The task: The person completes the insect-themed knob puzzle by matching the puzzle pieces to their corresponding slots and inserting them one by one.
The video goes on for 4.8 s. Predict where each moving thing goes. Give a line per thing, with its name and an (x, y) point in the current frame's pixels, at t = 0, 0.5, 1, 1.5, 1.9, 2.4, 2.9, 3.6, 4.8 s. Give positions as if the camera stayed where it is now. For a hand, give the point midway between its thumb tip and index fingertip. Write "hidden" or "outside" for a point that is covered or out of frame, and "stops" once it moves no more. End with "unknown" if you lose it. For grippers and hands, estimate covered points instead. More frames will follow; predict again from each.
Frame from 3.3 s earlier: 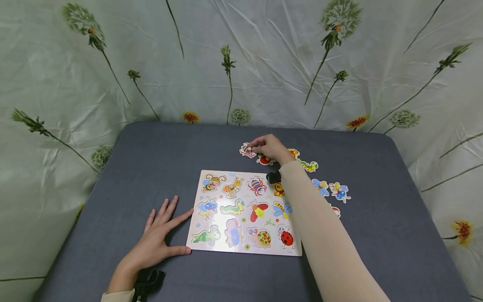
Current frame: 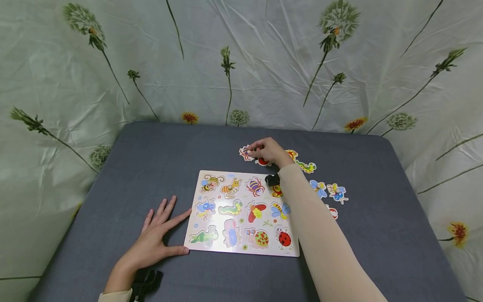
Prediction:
red and white spider puzzle piece: (247, 153) (247, 153) (248, 155) (251, 157) (254, 160) (256, 166) (257, 175) (256, 185) (254, 188)
right hand: (246, 152) (246, 152) (247, 154) (250, 156) (253, 160) (255, 165) (256, 174) (256, 183) (253, 188)

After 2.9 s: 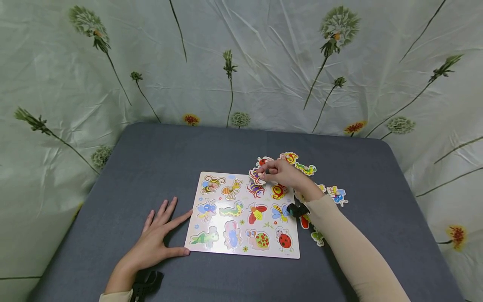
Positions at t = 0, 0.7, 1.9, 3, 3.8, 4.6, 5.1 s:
red and white spider puzzle piece: (257, 176) (257, 187) stops
right hand: (257, 175) (256, 184) (253, 190) (254, 190) (254, 190) (257, 185) (269, 169)

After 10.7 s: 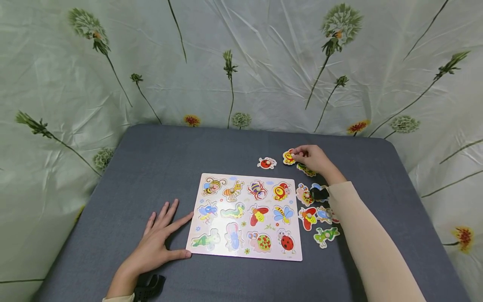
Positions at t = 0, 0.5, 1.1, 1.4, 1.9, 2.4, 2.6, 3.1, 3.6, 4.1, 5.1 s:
yellow and red butterfly puzzle piece: (290, 157) (288, 163) (286, 174) (285, 180) (282, 189) stops
right hand: (291, 156) (290, 162) (288, 174) (287, 180) (285, 188) stops

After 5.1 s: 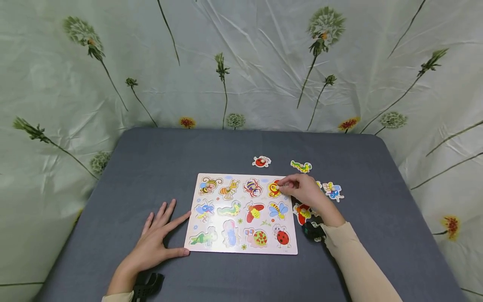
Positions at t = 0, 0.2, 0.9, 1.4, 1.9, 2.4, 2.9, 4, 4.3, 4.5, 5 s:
right hand: (278, 188) (288, 184) (320, 179) (333, 184) (334, 190) (333, 191) (337, 191) stops

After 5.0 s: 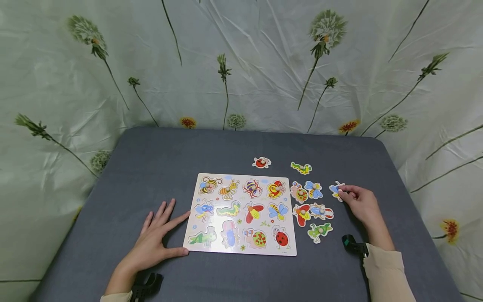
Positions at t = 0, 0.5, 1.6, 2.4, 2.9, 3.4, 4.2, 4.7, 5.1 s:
blue-winged fly puzzle piece: (337, 191) (335, 188) (308, 187) (275, 192) (257, 199) (241, 202) (219, 206) (209, 209) (204, 211)
right hand: (339, 191) (336, 188) (309, 190) (276, 194) (256, 199) (240, 203) (216, 207) (206, 209) (202, 211)

